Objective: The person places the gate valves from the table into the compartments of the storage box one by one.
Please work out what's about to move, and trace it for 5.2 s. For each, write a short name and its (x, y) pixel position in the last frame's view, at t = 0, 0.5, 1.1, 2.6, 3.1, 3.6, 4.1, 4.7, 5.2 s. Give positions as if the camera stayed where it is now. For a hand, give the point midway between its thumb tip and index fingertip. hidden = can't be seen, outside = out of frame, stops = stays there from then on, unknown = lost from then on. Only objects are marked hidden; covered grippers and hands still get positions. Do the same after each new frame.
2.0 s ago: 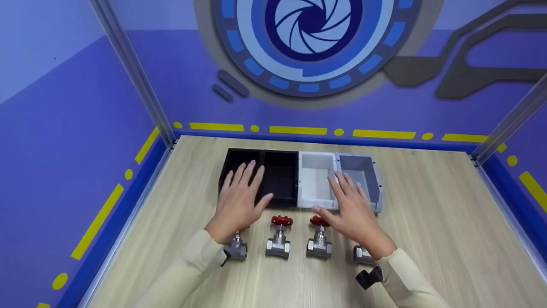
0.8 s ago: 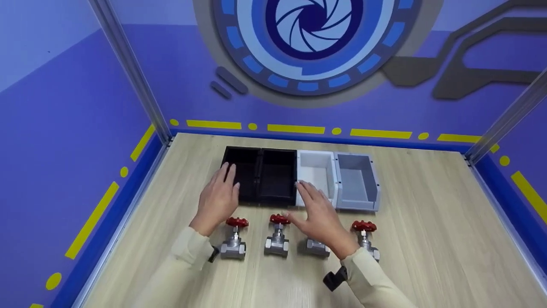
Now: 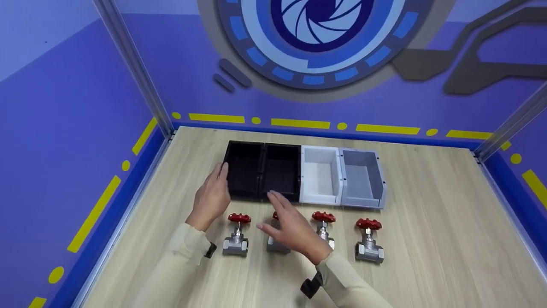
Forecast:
right hand: (267, 210) (250, 220) (243, 230) stops

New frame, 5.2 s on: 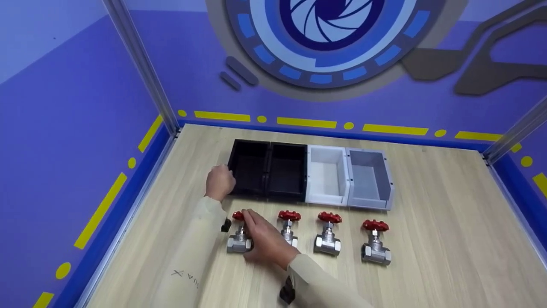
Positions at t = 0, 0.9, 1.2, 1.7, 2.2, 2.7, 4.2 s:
metal gate valve with red handwheel: (240, 234) (243, 223) (244, 217) (244, 206) (245, 200) (245, 195) (244, 179)
right hand: (249, 234) (251, 223) (251, 218) (251, 208) (252, 202) (252, 196) (251, 180)

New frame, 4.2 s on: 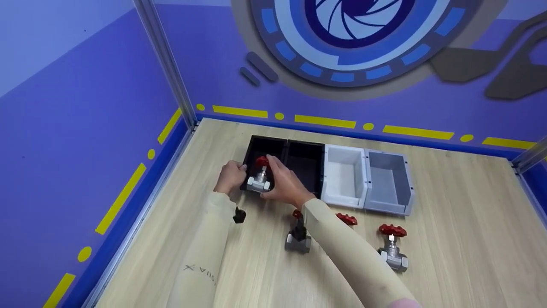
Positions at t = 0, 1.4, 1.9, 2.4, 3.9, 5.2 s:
metal gate valve with red handwheel: (260, 175) (261, 167) (261, 164) (260, 165) hidden (256, 169)

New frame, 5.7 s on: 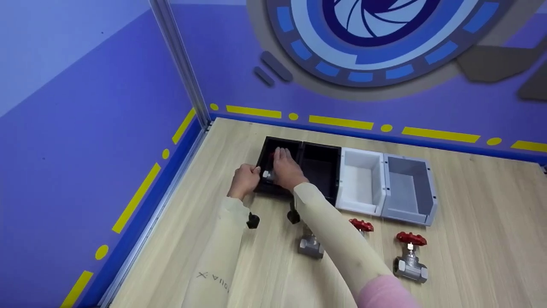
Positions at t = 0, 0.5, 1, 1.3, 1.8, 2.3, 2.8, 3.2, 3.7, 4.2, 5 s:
left hand: (259, 175) (260, 176) (260, 176) (260, 177) (261, 177) (262, 177) (264, 177) (264, 172) (268, 162) (279, 163) (294, 169)
right hand: (279, 166) (279, 162) (292, 159) (301, 159) (310, 161) (311, 165) (314, 170) unknown

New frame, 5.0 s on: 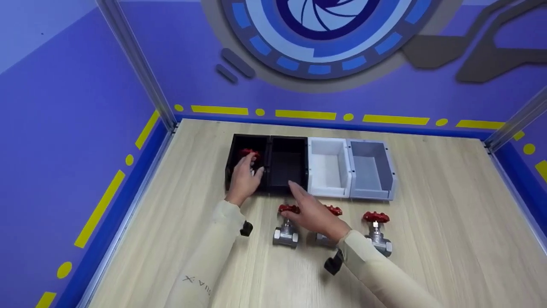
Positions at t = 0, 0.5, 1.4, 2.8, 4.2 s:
metal gate valve with red handwheel: (287, 228) (287, 228) (287, 228) (286, 226) (293, 205)
right hand: (288, 199) (290, 219) (292, 228) (294, 227) (300, 206)

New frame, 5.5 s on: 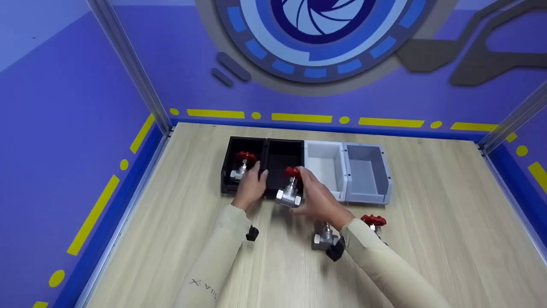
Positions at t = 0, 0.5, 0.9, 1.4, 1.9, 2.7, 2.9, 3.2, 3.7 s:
metal gate valve with red handwheel: (291, 188) (291, 184) (289, 180) (288, 176) (287, 174) (284, 171) stops
right hand: (297, 191) (297, 186) (295, 182) (295, 179) (293, 176) (291, 173) stops

